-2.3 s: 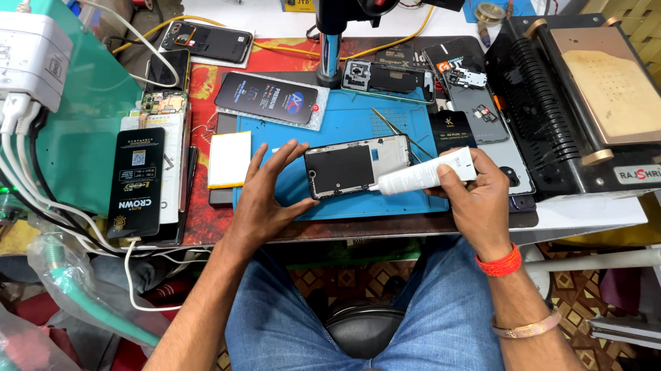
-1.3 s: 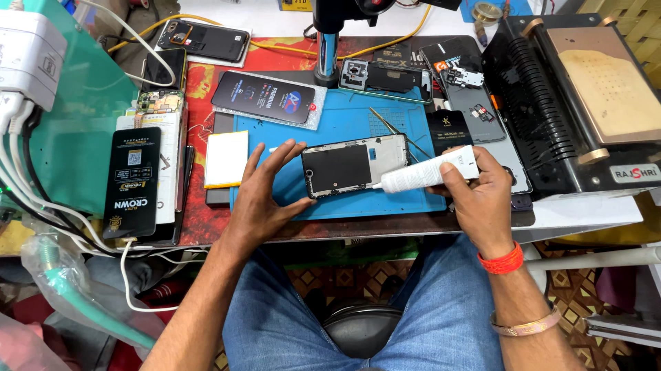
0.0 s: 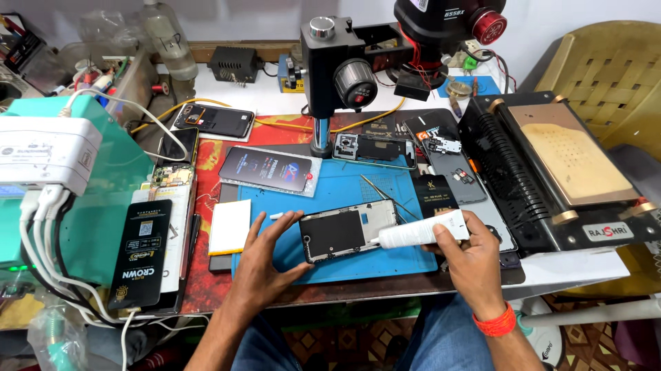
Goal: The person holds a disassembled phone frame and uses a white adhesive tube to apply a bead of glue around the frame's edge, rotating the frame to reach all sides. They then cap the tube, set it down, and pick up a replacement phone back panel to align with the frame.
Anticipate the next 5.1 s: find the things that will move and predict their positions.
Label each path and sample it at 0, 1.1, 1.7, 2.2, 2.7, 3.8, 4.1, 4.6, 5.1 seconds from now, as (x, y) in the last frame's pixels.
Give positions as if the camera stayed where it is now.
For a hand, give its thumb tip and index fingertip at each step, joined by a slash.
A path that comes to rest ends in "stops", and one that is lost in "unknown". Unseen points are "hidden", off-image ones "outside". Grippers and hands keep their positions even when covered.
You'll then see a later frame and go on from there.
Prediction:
white adhesive tube: (421, 232) (414, 236) (418, 236) (421, 235) (418, 235) (428, 233) (422, 234) (430, 233) (437, 232)
right hand: (438, 225)/(436, 217) (429, 229)/(425, 219) (433, 229)/(430, 220) (436, 228)/(432, 220) (433, 228)/(429, 220) (442, 225)/(440, 218) (437, 227)/(435, 220) (445, 225)/(443, 219) (451, 224)/(449, 217)

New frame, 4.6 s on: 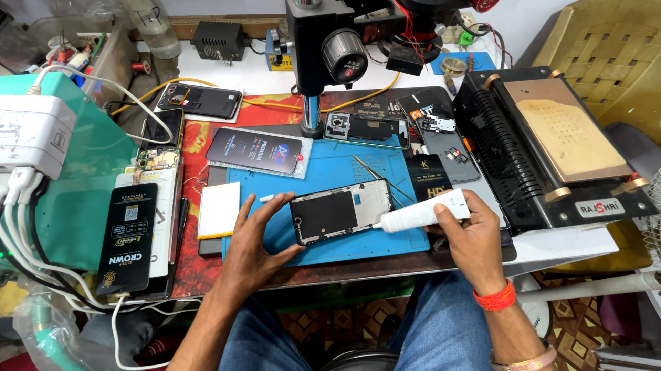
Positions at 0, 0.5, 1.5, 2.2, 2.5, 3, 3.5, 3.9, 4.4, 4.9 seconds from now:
white adhesive tube: (423, 213) (431, 213) (427, 212) (432, 212) (440, 210) (437, 213) (437, 212) (439, 212) stops
right hand: (438, 205)/(436, 199) (445, 204)/(443, 197) (442, 204)/(439, 196) (448, 204)/(446, 196) stops

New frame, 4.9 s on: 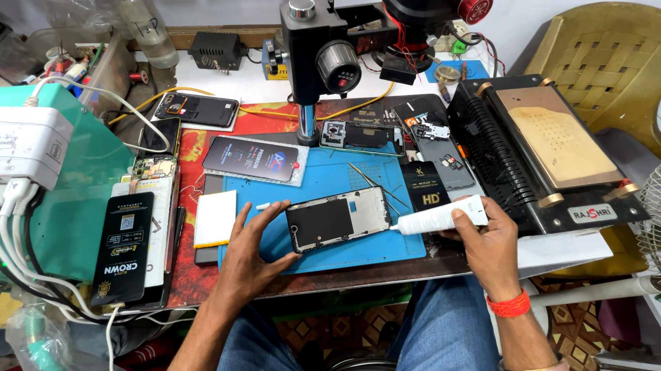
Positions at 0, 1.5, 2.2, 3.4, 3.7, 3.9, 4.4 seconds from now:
white adhesive tube: (440, 217) (443, 217) (445, 216) (446, 204) (434, 204) (423, 204) (408, 217)
small white tube cap: (262, 206) (262, 206) (262, 206) (262, 206) (262, 206) (268, 210) (311, 224)
right hand: (455, 210)/(453, 203) (459, 209)/(457, 202) (459, 209)/(457, 202) (475, 203)/(463, 194) (464, 203)/(450, 195) (454, 203)/(440, 197) (441, 213)/(422, 206)

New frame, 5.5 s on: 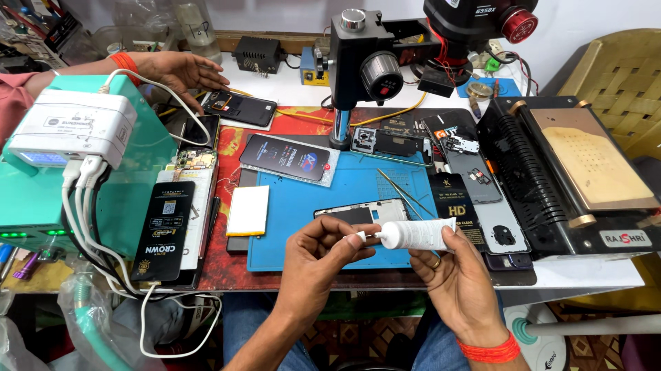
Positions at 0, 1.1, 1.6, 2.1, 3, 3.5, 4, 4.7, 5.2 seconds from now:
white adhesive tube: (418, 234) (421, 234) (434, 232) (437, 232) (426, 239) (421, 239) (410, 247) (401, 243) (418, 185)
small white tube cap: (358, 237) (357, 239) (357, 244) (359, 241) (365, 247) (362, 244) (357, 246) (351, 246) (370, 175)
left hand: (356, 235)/(357, 235) (359, 238)/(358, 237) (361, 246)/(359, 246) (362, 243)/(359, 246) (366, 256)/(362, 245) (363, 251)/(363, 245) (358, 252)/(359, 242) (349, 250)/(347, 240) (341, 248)/(323, 200)
right hand: (452, 230)/(431, 223) (456, 229)/(437, 220) (467, 223)/(450, 213) (469, 223)/(453, 215) (458, 230)/(443, 221) (454, 232)/(442, 225) (440, 242)/(430, 239) (431, 233)/(412, 239) (442, 185)/(429, 184)

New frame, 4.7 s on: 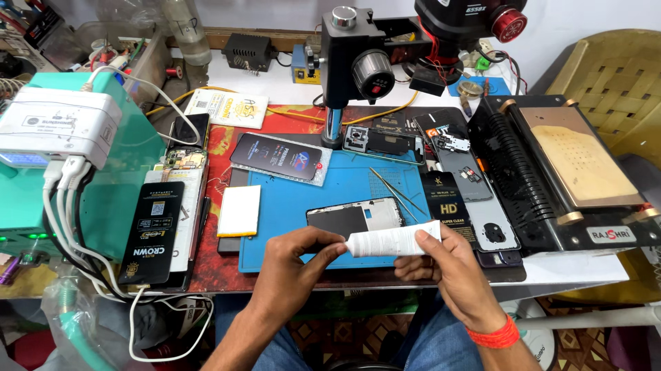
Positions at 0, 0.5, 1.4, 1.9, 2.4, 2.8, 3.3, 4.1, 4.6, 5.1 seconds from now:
white adhesive tube: (393, 241) (409, 184) stops
small white tube cap: (344, 245) (362, 174) (376, 163) stops
replacement phone display panel: (276, 157) (276, 157) (276, 157) (276, 157) (276, 157) (279, 159) (275, 153) (305, 240) (308, 259) (304, 262)
left hand: (341, 249)/(340, 239) (334, 248)/(316, 199) (322, 264)/(308, 188) (312, 263)/(307, 192) (278, 187)/(296, 145) (266, 180)/(294, 137) (271, 182)/(290, 129) (288, 229)/(332, 216) (283, 241)/(338, 239) (281, 242)/(334, 240)
right hand: (423, 232)/(404, 238) (434, 183)/(421, 182) (437, 193)/(448, 180) (441, 200)/(446, 186) (447, 226)/(447, 212) (443, 252)/(441, 237) (449, 250)/(446, 235) (378, 259)/(376, 245) (340, 276)/(341, 257) (336, 275)/(336, 262)

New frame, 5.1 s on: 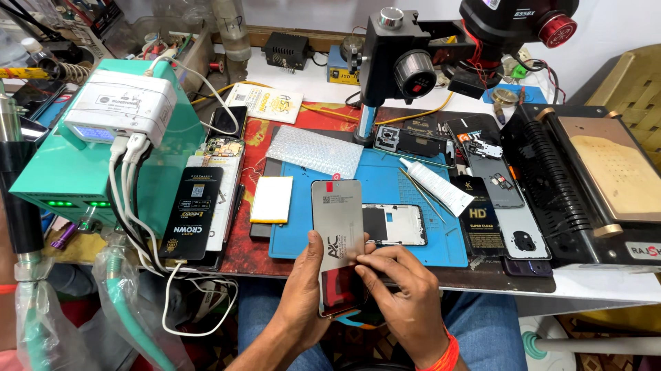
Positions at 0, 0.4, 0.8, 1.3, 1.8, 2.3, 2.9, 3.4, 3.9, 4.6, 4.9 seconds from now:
replacement phone display panel: (339, 247) (342, 249) (342, 249) (342, 249) (346, 250) (347, 250) (333, 245) (310, 237) (325, 248) (318, 244) (326, 248)
red protective film: (342, 286) (343, 290) (344, 290) (345, 290) (347, 292) (346, 292) (340, 314) (397, 325) hidden hidden hidden
left hand: (309, 233)/(359, 236) (311, 233)/(363, 238) (315, 236)/(363, 237) (317, 238)/(361, 240) (322, 245)/(363, 244) (323, 244)/(363, 244) (303, 236)/(348, 233) (277, 231)/(327, 218) (288, 233)/(339, 223) (282, 229)/(332, 217) (287, 230)/(342, 224)
right hand: (360, 270)/(360, 257) (360, 272)/(363, 262) (363, 273)/(368, 259) (360, 277)/(363, 260) (361, 274)/(365, 274) (363, 275)/(364, 268) (356, 324)/(361, 321) (405, 326)/(408, 323) (388, 323)/(387, 317) (378, 336)/(377, 333) (365, 334)/(363, 293)

